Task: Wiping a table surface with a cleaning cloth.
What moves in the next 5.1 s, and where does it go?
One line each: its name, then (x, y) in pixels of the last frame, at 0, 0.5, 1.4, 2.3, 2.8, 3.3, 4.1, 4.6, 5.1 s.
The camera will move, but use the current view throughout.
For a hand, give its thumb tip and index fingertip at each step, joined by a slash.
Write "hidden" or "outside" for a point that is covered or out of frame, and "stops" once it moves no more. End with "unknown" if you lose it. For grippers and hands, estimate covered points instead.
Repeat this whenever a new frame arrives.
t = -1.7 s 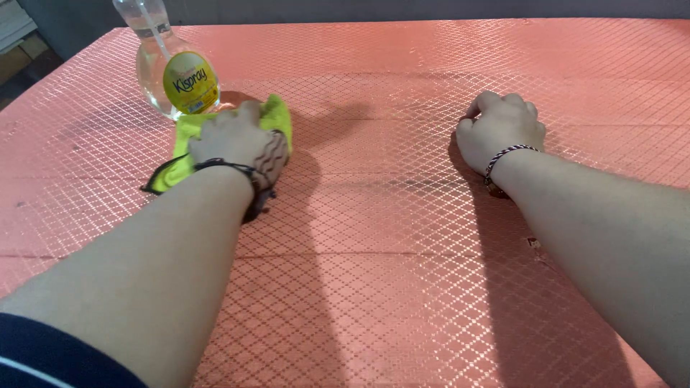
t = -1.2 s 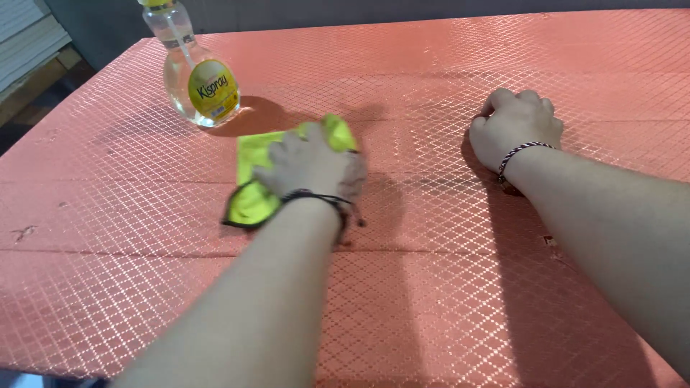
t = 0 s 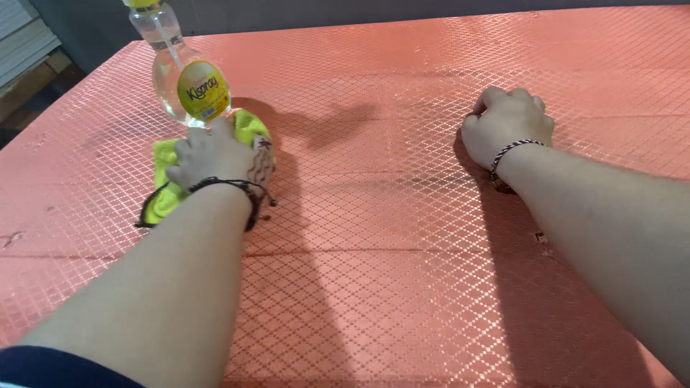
neon yellow cloth with black trim: (205, 168) (410, 187) (210, 165) (327, 166) (231, 169) (374, 169) (241, 155) (328, 124) (258, 124)
left hand: (257, 137)/(219, 128) (479, 187)/(440, 154) (262, 133)/(226, 123) (372, 148)/(354, 128) (280, 137)/(244, 127) (439, 165)/(402, 140) (289, 128)/(258, 114) (373, 119)/(367, 96) (311, 113)/(281, 92)

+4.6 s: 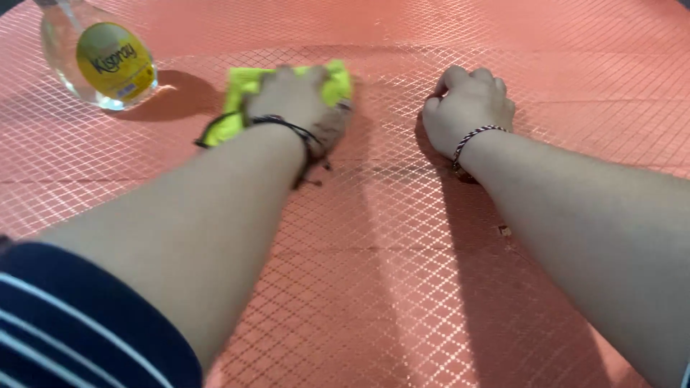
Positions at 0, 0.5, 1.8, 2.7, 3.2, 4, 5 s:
neon yellow cloth with black trim: (280, 103) (196, 103) (186, 119) (202, 99) (207, 126) (259, 129) (343, 136)
left hand: (330, 98)/(323, 72) (259, 91)/(222, 66) (243, 99)/(218, 78) (256, 93)/(232, 67) (271, 110)/(235, 89) (301, 106)/(295, 87) (400, 130)/(378, 103)

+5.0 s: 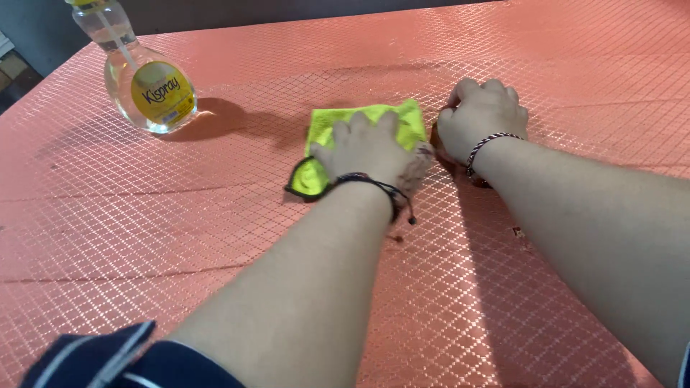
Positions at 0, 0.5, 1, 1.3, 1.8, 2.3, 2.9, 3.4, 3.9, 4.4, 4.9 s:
neon yellow cloth with black trim: (360, 149) (213, 152) (377, 168) (369, 164) (221, 156) (333, 156) (231, 139) (329, 144) (267, 137) (326, 157) (340, 166)
left hand: (413, 141)/(392, 117) (270, 133)/(238, 111) (444, 169)/(409, 140) (436, 156)/(399, 137) (286, 137)/(251, 114) (389, 147)/(353, 123) (288, 126)/(252, 103) (388, 138)/(353, 114) (313, 121)/(290, 107) (380, 135)/(345, 118) (285, 144)/(274, 141)
right hand: (449, 113)/(459, 101) (450, 112)/(461, 101) (448, 110)/(458, 99) (449, 110)/(458, 102) (452, 112)/(460, 103) (450, 110)/(462, 100) (450, 111)/(460, 100) (450, 111)/(459, 101) (451, 111)/(456, 101) (448, 110)/(457, 99) (318, 113)/(321, 98)

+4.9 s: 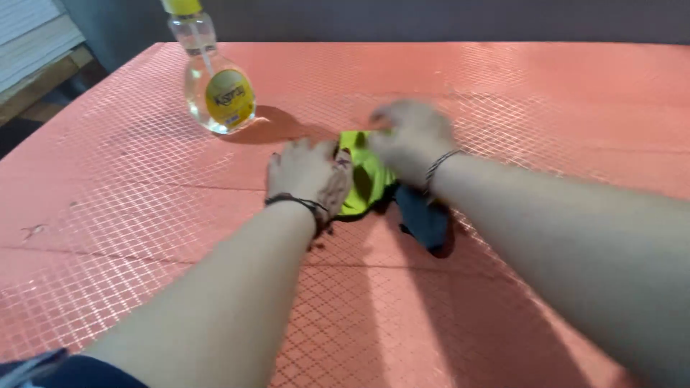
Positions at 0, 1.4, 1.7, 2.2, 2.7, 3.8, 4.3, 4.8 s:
neon yellow cloth with black trim: (386, 183) (492, 139) (568, 142) (403, 160) (566, 144) (568, 152) (477, 166) (439, 173)
right hand: (374, 132)/(375, 118) (462, 115)/(464, 109) (540, 120)/(545, 114) (366, 136)/(375, 132) (535, 122)/(539, 120) (533, 129)/(541, 121) (445, 140)/(455, 136) (403, 151)/(413, 141)

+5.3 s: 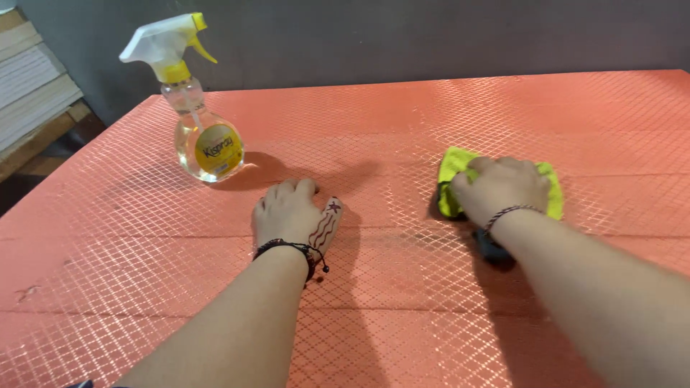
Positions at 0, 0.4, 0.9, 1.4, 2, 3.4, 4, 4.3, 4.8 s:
neon yellow cloth with black trim: (499, 195) (429, 237) (557, 197) (442, 235) (549, 197) (586, 204) (433, 214) (514, 186) (464, 195)
left hand: (336, 203)/(313, 190) (370, 202)/(342, 187) (378, 215)/(348, 192) (378, 216)/(352, 197) (374, 215)/(352, 198) (371, 214)/(357, 199) stops
right hand: (465, 176)/(473, 167) (386, 206)/(397, 197) (521, 176)/(528, 169) (401, 209)/(412, 207) (511, 175)/(516, 174) (550, 180)/(564, 176) (392, 196)/(403, 181) (480, 164)/(489, 156) (426, 171)/(440, 172)

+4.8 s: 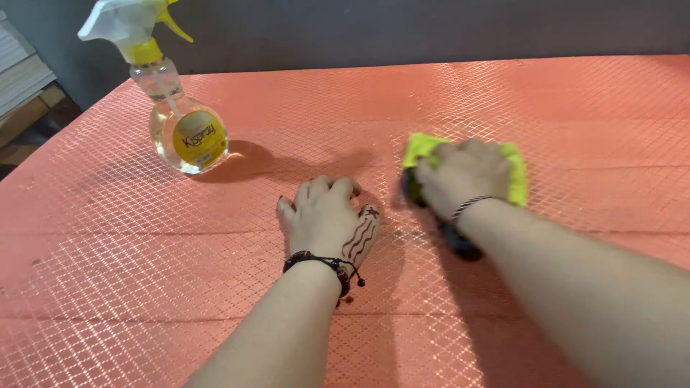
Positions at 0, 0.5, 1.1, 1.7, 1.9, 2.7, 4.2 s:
neon yellow cloth with black trim: (464, 185) (487, 162) (425, 212) (538, 173) (521, 182) (553, 176) (451, 195)
right hand: (425, 160)/(439, 161) (457, 144)/(463, 133) (388, 191)/(401, 184) (502, 155)/(512, 143) (489, 162)/(496, 156) (512, 158)/(527, 151) (415, 179)/(426, 171)

